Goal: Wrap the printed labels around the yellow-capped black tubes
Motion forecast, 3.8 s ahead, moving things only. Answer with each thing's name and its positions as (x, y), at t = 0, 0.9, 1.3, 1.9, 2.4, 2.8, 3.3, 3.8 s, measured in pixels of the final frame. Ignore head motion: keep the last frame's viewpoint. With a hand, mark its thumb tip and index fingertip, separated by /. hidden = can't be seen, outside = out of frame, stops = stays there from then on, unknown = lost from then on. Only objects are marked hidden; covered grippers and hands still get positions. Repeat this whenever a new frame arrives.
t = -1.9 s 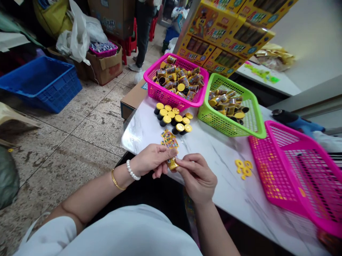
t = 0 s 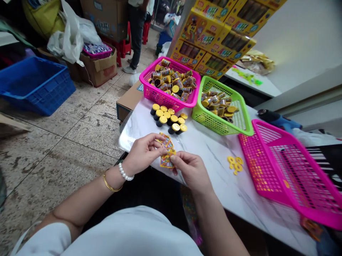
yellow-capped black tube: (182, 129) (182, 129) (182, 129) (187, 130) (180, 148) (177, 149) (169, 153) (168, 158)
yellow printed label sleeve: (168, 159) (166, 154) (162, 153) (161, 149) (165, 148) (168, 146) (166, 151) (166, 156)
left hand: (166, 150)/(165, 144) (165, 155)/(158, 156) (165, 157)/(159, 157) (163, 146)/(159, 148) (164, 146)/(158, 148) (162, 146)/(160, 143) (172, 161)/(171, 148) (172, 151)/(166, 151)
right hand: (172, 154)/(171, 163) (169, 155)/(168, 164) (165, 156)/(162, 163) (185, 131)/(193, 130) (180, 149)/(180, 143) (173, 154)/(182, 146) (176, 162)/(177, 152) (172, 163)/(172, 150)

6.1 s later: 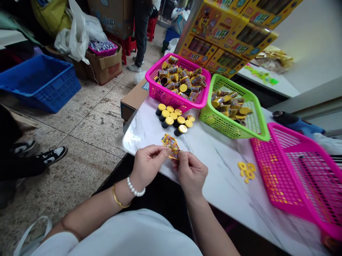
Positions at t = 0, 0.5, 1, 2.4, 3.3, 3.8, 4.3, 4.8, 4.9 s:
yellow-capped black tube: (181, 130) (181, 130) (181, 130) (185, 136) (182, 148) (182, 153) (176, 158) (174, 154) (172, 151)
yellow printed label sleeve: (173, 155) (171, 154) (173, 152) (166, 143) (168, 143) (169, 149) (172, 157) (172, 153) (170, 150)
left hand: (172, 150)/(171, 152) (168, 149)/(166, 153) (170, 151)/(165, 153) (166, 139)/(162, 142) (169, 141)/(166, 143) (168, 143)/(164, 148) (180, 165)/(179, 151) (179, 163)/(181, 153) (179, 153)/(177, 149)
right hand: (179, 151)/(174, 160) (178, 151)/(174, 160) (176, 154)/(172, 157) (188, 134)/(191, 130) (189, 146)/(189, 146) (182, 154)/(187, 151) (181, 166)/(187, 154) (179, 160)/(180, 156) (180, 159)/(175, 151)

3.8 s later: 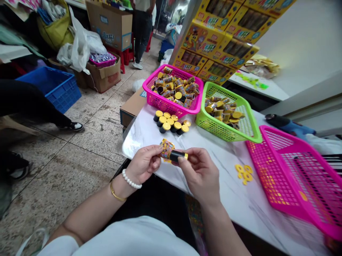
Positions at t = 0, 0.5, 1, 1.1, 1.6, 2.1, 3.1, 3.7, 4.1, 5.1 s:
yellow-capped black tube: (178, 156) (174, 162) (172, 158) (170, 155) (171, 163) hidden hidden hidden hidden hidden
yellow printed label sleeve: (167, 154) (170, 161) (170, 157) (168, 154) (170, 161) hidden hidden hidden hidden hidden
yellow printed label sleeve: hidden hidden hidden hidden hidden hidden (179, 154) (174, 157) (175, 157) (166, 160)
left hand: (165, 147)/(162, 153) (177, 168)/(176, 155) (176, 167)/(179, 157) (176, 157)/(174, 153) (176, 157)/(171, 159) (168, 147)/(167, 146) (170, 152)/(170, 158) (173, 158)/(168, 159) (167, 156)/(167, 159) (165, 156)/(162, 158)
right hand: (179, 158)/(183, 155) (178, 169)/(183, 158) (177, 163)/(178, 160) (178, 163)/(173, 155) (176, 168)/(177, 159) (222, 126)/(234, 111) (184, 148)/(180, 160) (178, 153)/(174, 163) (180, 153)/(176, 161) (185, 132)/(191, 133)

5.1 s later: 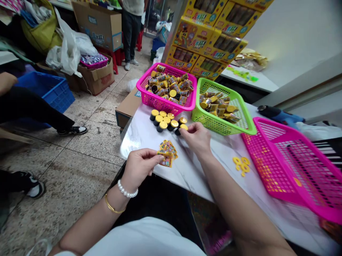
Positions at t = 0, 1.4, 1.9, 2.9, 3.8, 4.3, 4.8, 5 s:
yellow-capped black tube: (182, 129) (187, 152) (190, 160) (175, 157) (183, 158) (179, 160) hidden hidden
yellow printed label sleeve: (166, 159) (171, 151) (175, 156) (172, 156) (183, 158) (178, 160) hidden hidden
left hand: (164, 156)/(161, 158) (170, 146)/(163, 150) (171, 150)/(166, 154) (182, 163)/(177, 155) (174, 152)/(167, 146) (173, 159)/(172, 161) (165, 150)/(164, 150) (166, 148)/(166, 149)
right hand: (182, 129)/(188, 130) (190, 150)/(183, 149) (191, 159)/(187, 153) (182, 159)/(179, 159) (177, 163)/(182, 146) (174, 166)/(174, 152) (222, 114)/(242, 91) (199, 130)/(197, 122)

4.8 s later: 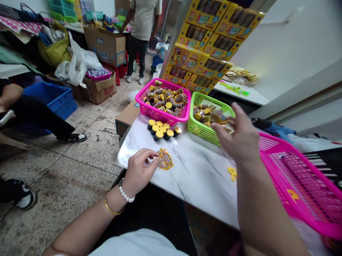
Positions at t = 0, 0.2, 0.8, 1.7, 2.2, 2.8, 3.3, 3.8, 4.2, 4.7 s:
yellow-capped black tube: (177, 132) (177, 132) (177, 132) (177, 132) (177, 132) (189, 133) (203, 131) (199, 132) stops
yellow printed label sleeve: hidden hidden (175, 154) (170, 158) (176, 153) (178, 137) (185, 133) stops
left hand: (160, 160)/(159, 160) (162, 157)/(162, 158) (168, 160)/(171, 157) (164, 155)/(163, 152) (181, 152)/(174, 153) (176, 134)/(171, 135) (183, 132)/(180, 132) stops
right hand: (211, 127)/(227, 108) (191, 141)/(189, 134) (175, 152)/(174, 159) (177, 153)/(174, 164) (181, 150)/(178, 161) (183, 134)/(184, 125) (206, 131)/(199, 128) (202, 131)/(197, 130) stops

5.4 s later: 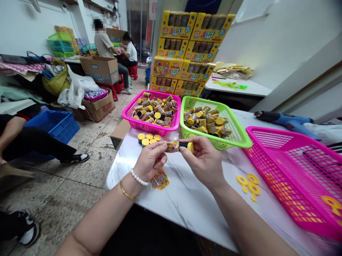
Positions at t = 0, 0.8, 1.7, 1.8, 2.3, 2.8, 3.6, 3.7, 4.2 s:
yellow-capped black tube: (185, 146) (183, 148) (187, 144) (186, 147) (177, 156) (155, 178) (151, 170) (154, 165) (155, 172)
yellow printed label sleeve: (172, 146) (170, 148) (175, 146) (174, 150) (166, 153) (149, 179) (150, 170) (153, 164) (154, 171)
left hand: (170, 145)/(166, 147) (170, 146)/(166, 147) (167, 143)/(164, 143) (169, 145)/(166, 141) (174, 155)/(171, 150) (157, 176)/(155, 171) (158, 171)/(156, 164) (160, 168)/(157, 161) (154, 162)/(155, 171)
right hand: (181, 148)/(185, 144) (178, 149)/(182, 143) (183, 148)/(186, 142) (184, 150)/(186, 143) (183, 157)/(176, 148) (159, 171)/(155, 164) (157, 173)/(159, 164) (159, 168)/(162, 161) (159, 171)/(159, 164)

